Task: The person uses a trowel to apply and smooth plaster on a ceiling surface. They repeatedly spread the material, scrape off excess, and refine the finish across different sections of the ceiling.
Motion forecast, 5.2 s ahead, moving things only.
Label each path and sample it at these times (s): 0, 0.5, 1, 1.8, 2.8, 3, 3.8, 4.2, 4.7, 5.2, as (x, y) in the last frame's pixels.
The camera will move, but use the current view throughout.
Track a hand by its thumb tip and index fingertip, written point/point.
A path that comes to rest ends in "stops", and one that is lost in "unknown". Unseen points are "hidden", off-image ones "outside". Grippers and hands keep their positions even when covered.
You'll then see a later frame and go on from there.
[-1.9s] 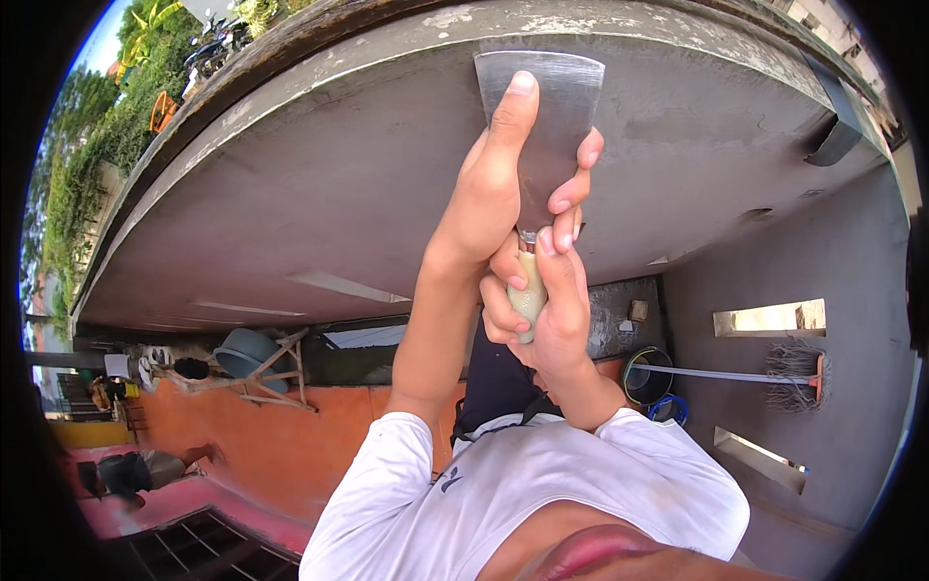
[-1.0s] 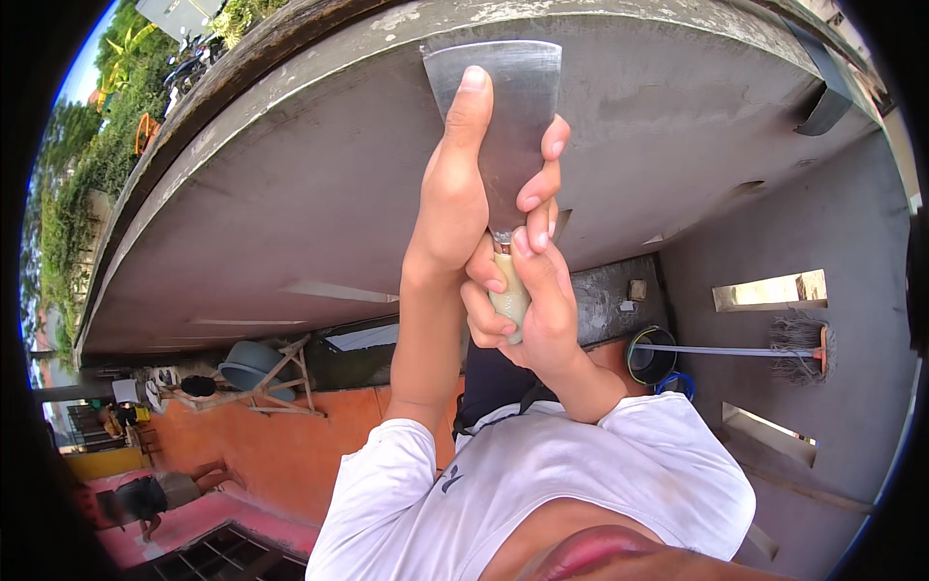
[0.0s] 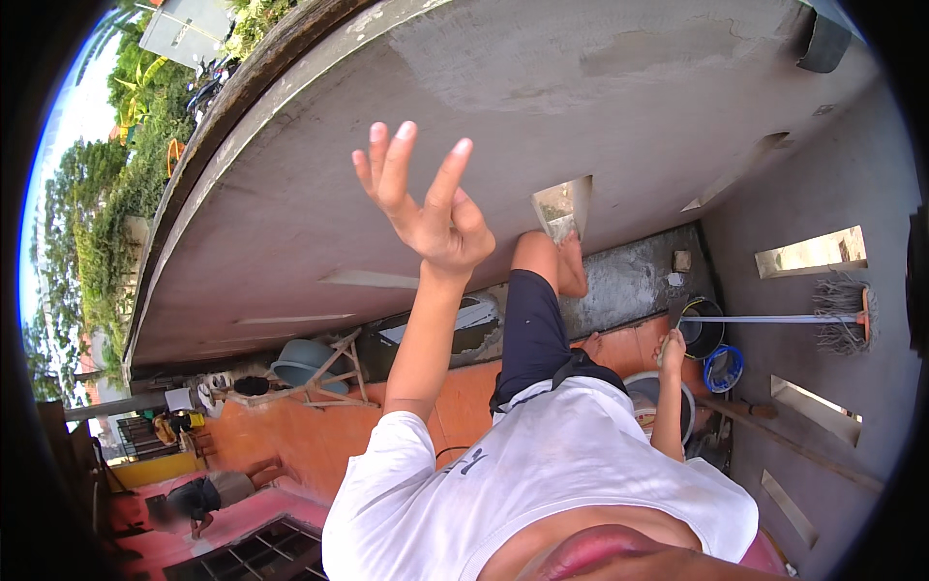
metal putty knife with pale handle: (674, 324) (654, 320) (676, 309) (611, 155) (586, 151) (586, 150) (588, 146) (563, 155) (530, 139) (520, 153)
left hand: (453, 187)/(449, 131) (521, 162)/(539, 122) (585, 242)/(560, 187) (627, 192)/(592, 120) (629, 199)/(539, 117) (626, 199)/(538, 118) (619, 198)/(534, 113) (599, 189)/(508, 114) (574, 182)/(473, 97) (558, 205)/(480, 110)
right hand: (672, 329)/(666, 329) (653, 333)/(647, 326) (678, 324)/(674, 311) (642, 198)/(624, 156) (621, 199)/(603, 154) (620, 201)/(601, 157) (624, 202)/(608, 156) (590, 203)/(578, 160) (565, 200)/(543, 153) (538, 217)/(526, 170)

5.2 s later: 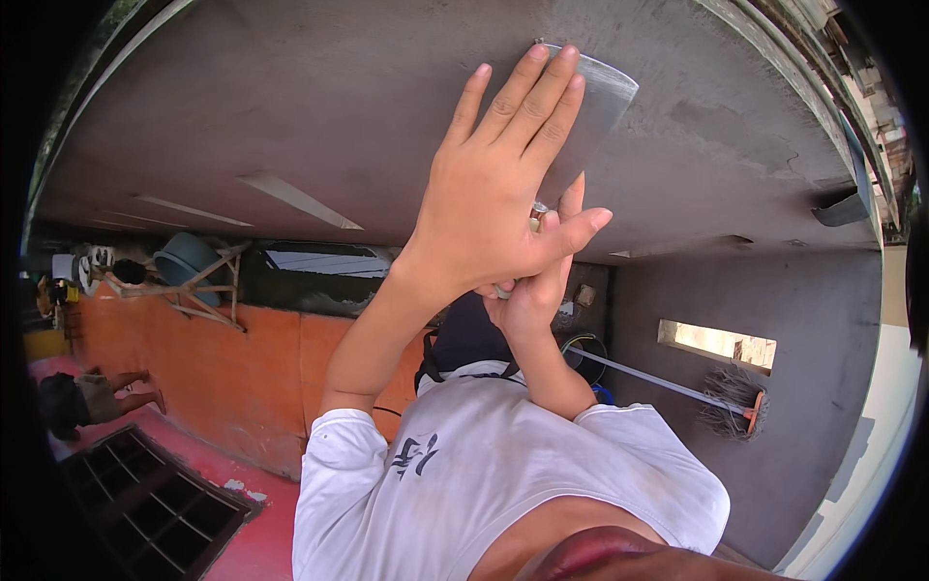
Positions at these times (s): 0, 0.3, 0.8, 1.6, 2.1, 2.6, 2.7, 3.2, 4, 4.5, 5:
metal putty knife with pale handle: (578, 145) (572, 141) (581, 134) (614, 106) (614, 122) (564, 362) (550, 402) (520, 388) (540, 407) (590, 339) (600, 228)
right hand: (556, 215)/(554, 161) (543, 212)/(542, 162) (551, 206)/(536, 161) (573, 188)/(573, 120) (580, 199)/(592, 131) (566, 362)/(560, 359) (556, 397)/(556, 392) (516, 392)/(509, 389) (540, 411)/(530, 409) (585, 351)/(600, 335) (586, 236)/(590, 232)

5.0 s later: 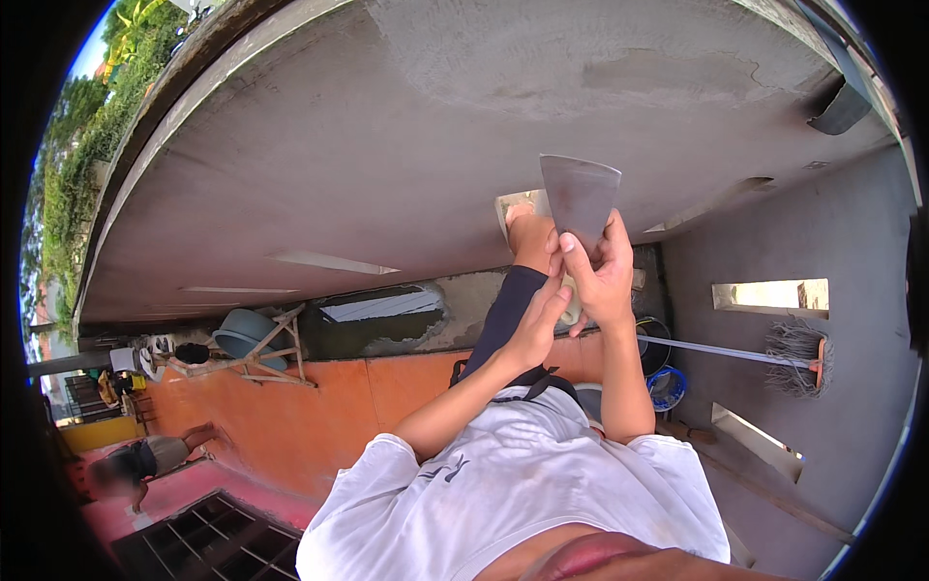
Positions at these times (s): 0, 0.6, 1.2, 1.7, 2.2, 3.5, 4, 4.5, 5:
metal putty knife with pale handle: (579, 221) (613, 184) (584, 185) (592, 183) (591, 187) (613, 194) (595, 179) (581, 168) (571, 164)
left hand: (561, 286)/(582, 276) (596, 243)/(623, 288) (570, 238)/(600, 269) (573, 239)/(599, 275) (580, 241)/(598, 285) (598, 247)/(610, 283) (588, 242)/(564, 158) (586, 232)/(537, 147) (585, 229)/(526, 147)
right hand: (565, 233)/(572, 227) (593, 181)/(598, 179) (560, 181)/(564, 173) (568, 174)/(568, 164) (573, 175)/(575, 159) (619, 228)/(593, 203) (606, 213)/(592, 174) (599, 207)/(584, 166) (590, 205)/(572, 168)

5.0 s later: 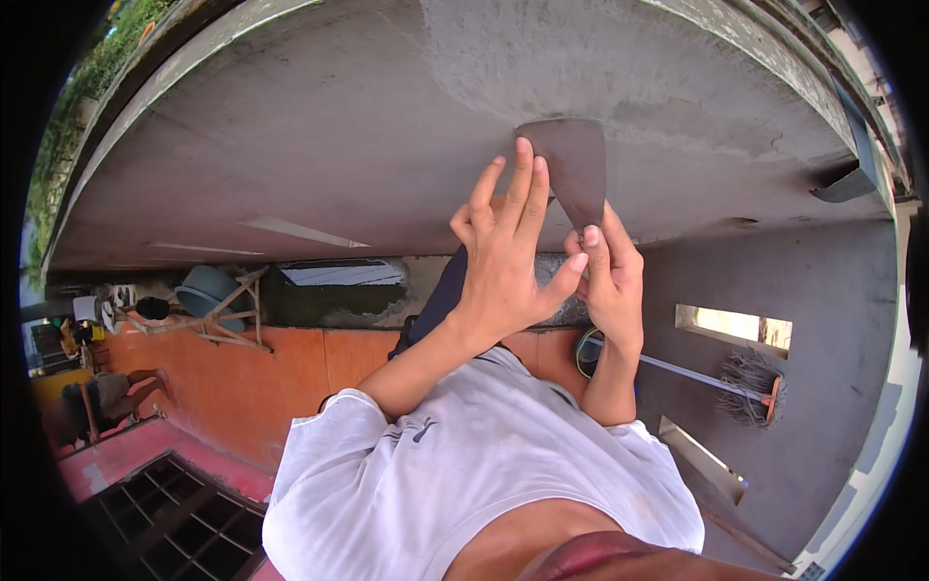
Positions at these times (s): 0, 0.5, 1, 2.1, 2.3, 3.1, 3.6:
metal putty knife with pale handle: (578, 186) (572, 186) (568, 198) (562, 197) (554, 185) (559, 187) (548, 188)
left hand: (579, 253)/(538, 161) (579, 249)/(529, 155) (580, 255)/(533, 163) (574, 253)/(536, 163) (572, 249)/(526, 153) (575, 249)/(520, 153) (562, 249)/(509, 156)
right hand: (588, 229)/(576, 187) (583, 230)/(575, 183) (570, 245)/(572, 195) (560, 249)/(562, 204) (558, 238)/(558, 191) (558, 241)/(559, 191) (545, 241)/(545, 190)

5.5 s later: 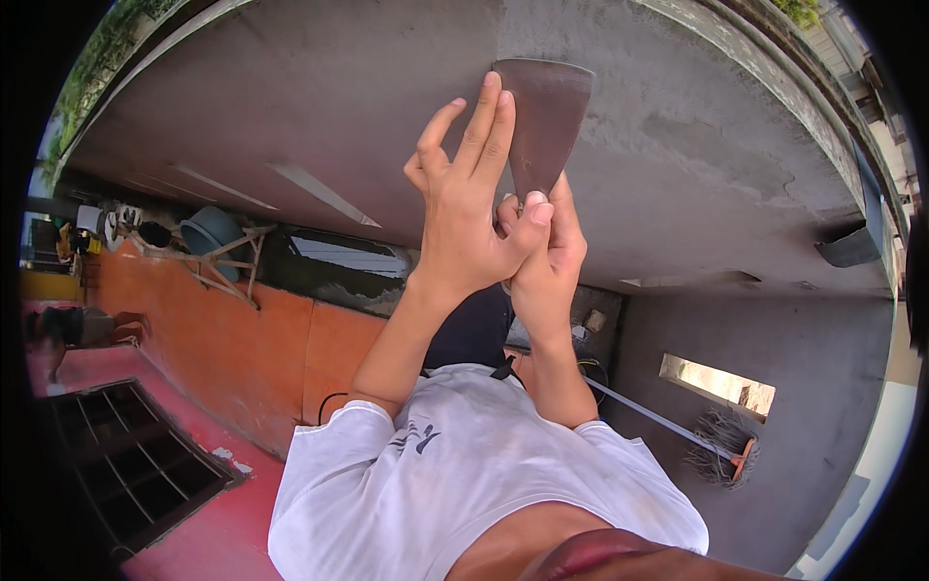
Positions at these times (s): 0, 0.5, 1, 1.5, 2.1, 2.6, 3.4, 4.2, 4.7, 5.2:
metal putty knife with pale handle: (540, 145) (534, 137) (537, 115) (569, 114) (575, 414) (553, 267) (532, 169) (543, 255) (569, 364) (809, 300)
left hand: (547, 203)/(505, 101) (535, 183)/(512, 69) (539, 153)/(516, 38) (570, 102)/outside (535, 349)/(566, 334) (547, 252)/(532, 209) (520, 138)/(567, 170) (537, 214)/(546, 225) (579, 321)/(575, 326) (864, 250)/(886, 254)
right hand: (534, 203)/(541, 152) (523, 183)/(528, 124) (523, 161)/(510, 116) (564, 146)/(534, 113) (564, 421)/(566, 413) (550, 296)/(559, 265) (536, 218)/(533, 175) (558, 292)/(534, 265) (573, 385)/(549, 335) (795, 301)/(815, 297)

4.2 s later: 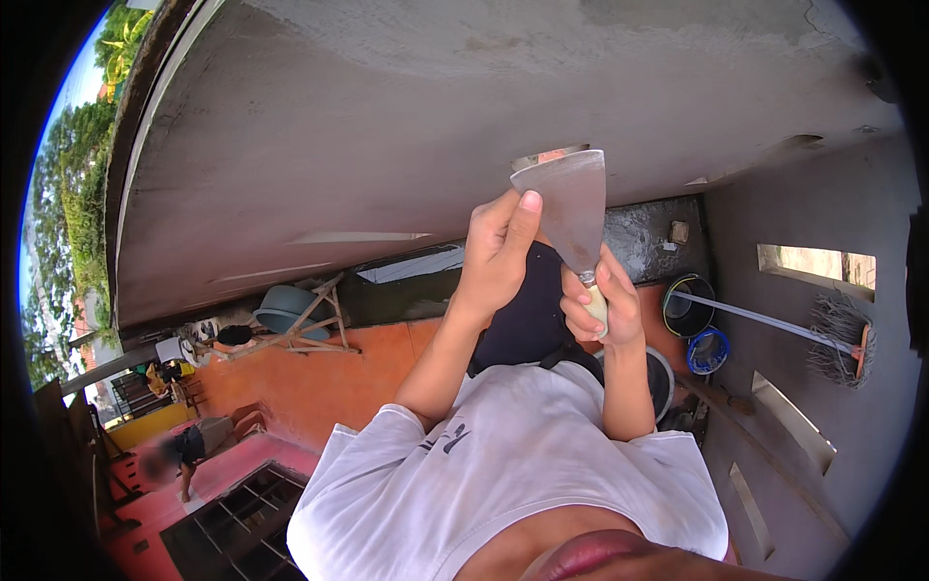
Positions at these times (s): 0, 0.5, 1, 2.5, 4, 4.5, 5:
metal putty knife with pale handle: (573, 229) (641, 350) (888, 170) hidden hidden hidden hidden
left hand: (539, 195)/(561, 195) (631, 309)/(632, 308) unknown
right hand: (610, 260)/(572, 240) (655, 366)/(613, 318) (875, 177)/(891, 164) unknown

